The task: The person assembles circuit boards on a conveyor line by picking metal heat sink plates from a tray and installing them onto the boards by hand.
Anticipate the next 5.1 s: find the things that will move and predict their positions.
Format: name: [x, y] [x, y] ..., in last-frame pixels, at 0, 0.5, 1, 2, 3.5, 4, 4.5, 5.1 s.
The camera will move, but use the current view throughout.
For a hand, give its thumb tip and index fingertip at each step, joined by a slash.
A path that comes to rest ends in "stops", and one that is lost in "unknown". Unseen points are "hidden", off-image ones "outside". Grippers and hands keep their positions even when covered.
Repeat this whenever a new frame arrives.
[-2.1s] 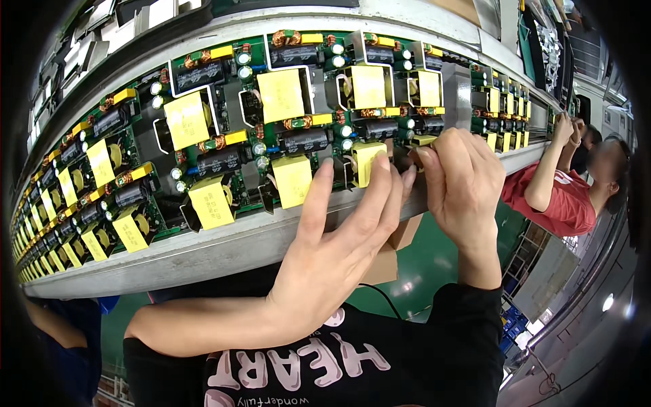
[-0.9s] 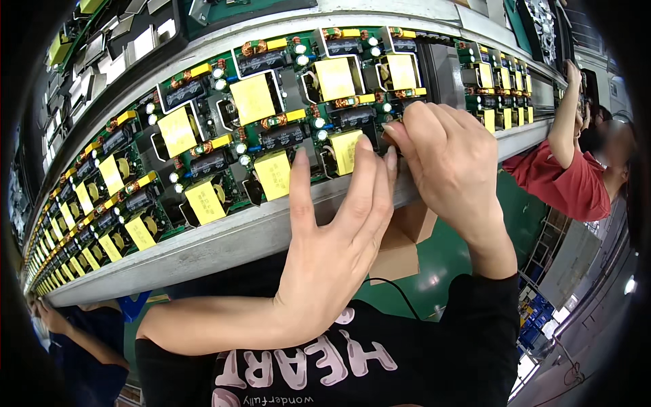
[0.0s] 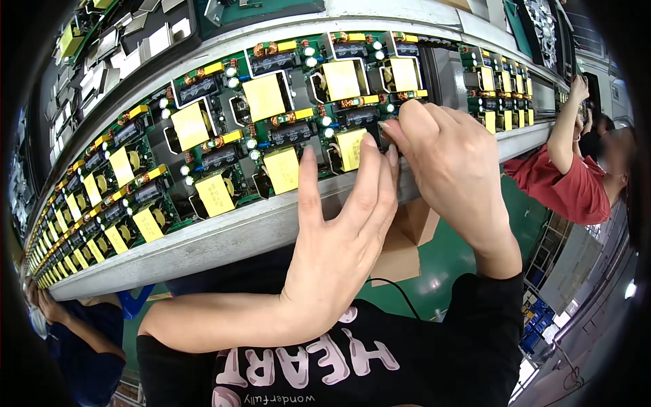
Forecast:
small flat metal plate: [387, 133] [423, 131] [285, 169] [288, 162] [372, 135] [369, 152] [366, 149] [313, 199]
left hand: [361, 220]/[374, 162] [367, 242]/[381, 192] [283, 254]/[281, 217] [261, 239]/[284, 191] [258, 245]/[281, 198] [269, 255]/[262, 196] [260, 265]/[244, 214] [260, 258]/[259, 207]
right hand: [390, 124]/[418, 136] [407, 129]/[435, 140] [281, 164]/[312, 168] [276, 151]/[310, 158] [336, 127]/[371, 148] [358, 139]/[392, 156] [344, 140]/[375, 156] [319, 193]/[285, 161]

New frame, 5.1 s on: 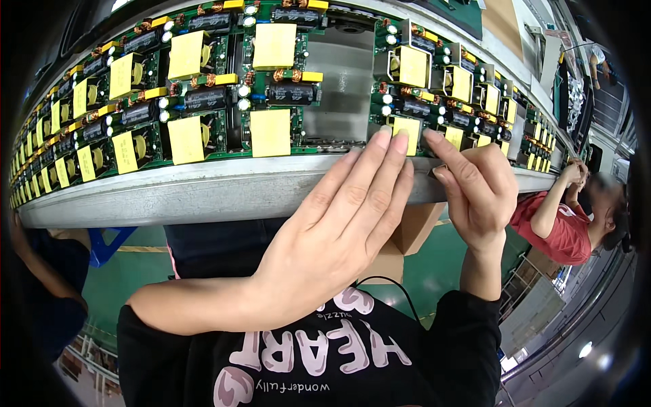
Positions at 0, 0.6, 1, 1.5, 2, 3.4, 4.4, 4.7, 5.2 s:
small flat metal plate: [438, 171] [431, 177] hidden hidden hidden hidden [242, 15] [270, 34] [341, 32]
bent aluminum heat sink: hidden hidden hidden hidden hidden hidden [200, 3] [225, 31] [236, 60]
left hand: [364, 214]/[397, 162] [361, 215]/[395, 163] [368, 220]/[402, 164] [414, 202]/[443, 162] [166, 48]/[145, 9] unknown
right hand: [436, 169]/[435, 132] [431, 168]/[431, 134] [457, 150]/[460, 118] outside [421, 128]/[424, 125] outside [223, 41]/[228, 35] [287, 44]/[274, 21] [345, 33]/outside

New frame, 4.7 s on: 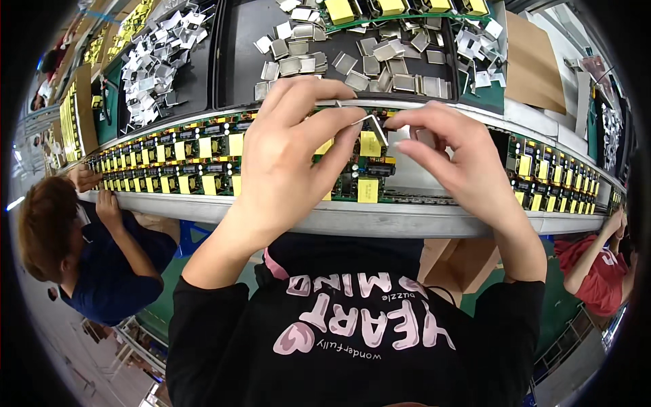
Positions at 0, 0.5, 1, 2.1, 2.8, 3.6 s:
small flat metal plate: [399, 135] [435, 137] [436, 134] [452, 120] [450, 115] [477, 126]
bent aluminum heat sink: [372, 126] [377, 143] [380, 145] [377, 144] [376, 144] [446, 140]
left hand: [348, 130]/[360, 111] [354, 138]/[366, 127] [360, 140]/[375, 128] [364, 160]/[376, 132] [347, 168]/[371, 131] [198, 34]/[193, 11]
right hand: [408, 142]/[401, 127] [437, 140]/[418, 107] [441, 133]/[420, 114] [457, 130]/[442, 102] [468, 130]/[450, 100] [486, 138]/[485, 113]

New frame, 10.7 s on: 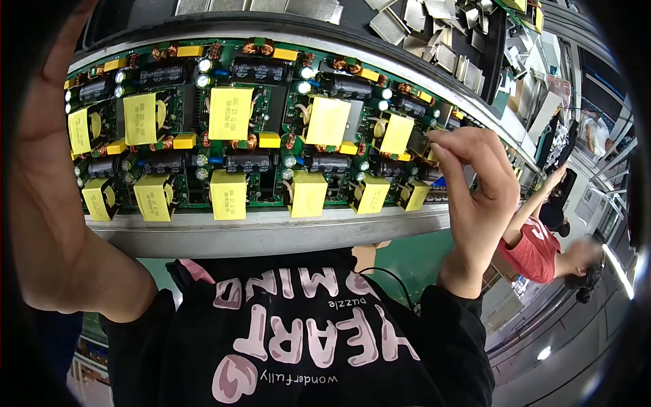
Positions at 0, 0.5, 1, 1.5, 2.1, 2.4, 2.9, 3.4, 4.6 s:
small flat metal plate: [419, 143] [420, 144] [417, 144] [410, 156] hidden hidden hidden hidden hidden
right hand: [437, 150]/[438, 137] [430, 156]/[434, 139] [422, 161]/[436, 150] [418, 161]/[429, 164] [421, 156]/[431, 169] [419, 156]/[430, 170] [417, 152]/[429, 168] [422, 156]/[432, 167] [475, 128]/[482, 103]

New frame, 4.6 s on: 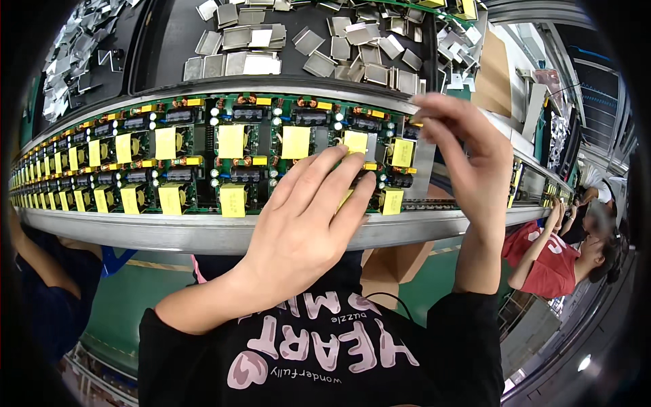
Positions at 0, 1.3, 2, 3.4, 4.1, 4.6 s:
left hand: [345, 217]/[367, 176] [361, 206]/[373, 177] [362, 204]/[373, 174] [362, 202]/[372, 171] [357, 211]/[368, 176] [358, 211]/[359, 184]
right hand: [426, 125]/[422, 98] [405, 162]/[403, 154] [400, 158]/[395, 144] [398, 154]/[397, 149] [396, 157]/[397, 155] [395, 155]/[394, 155]

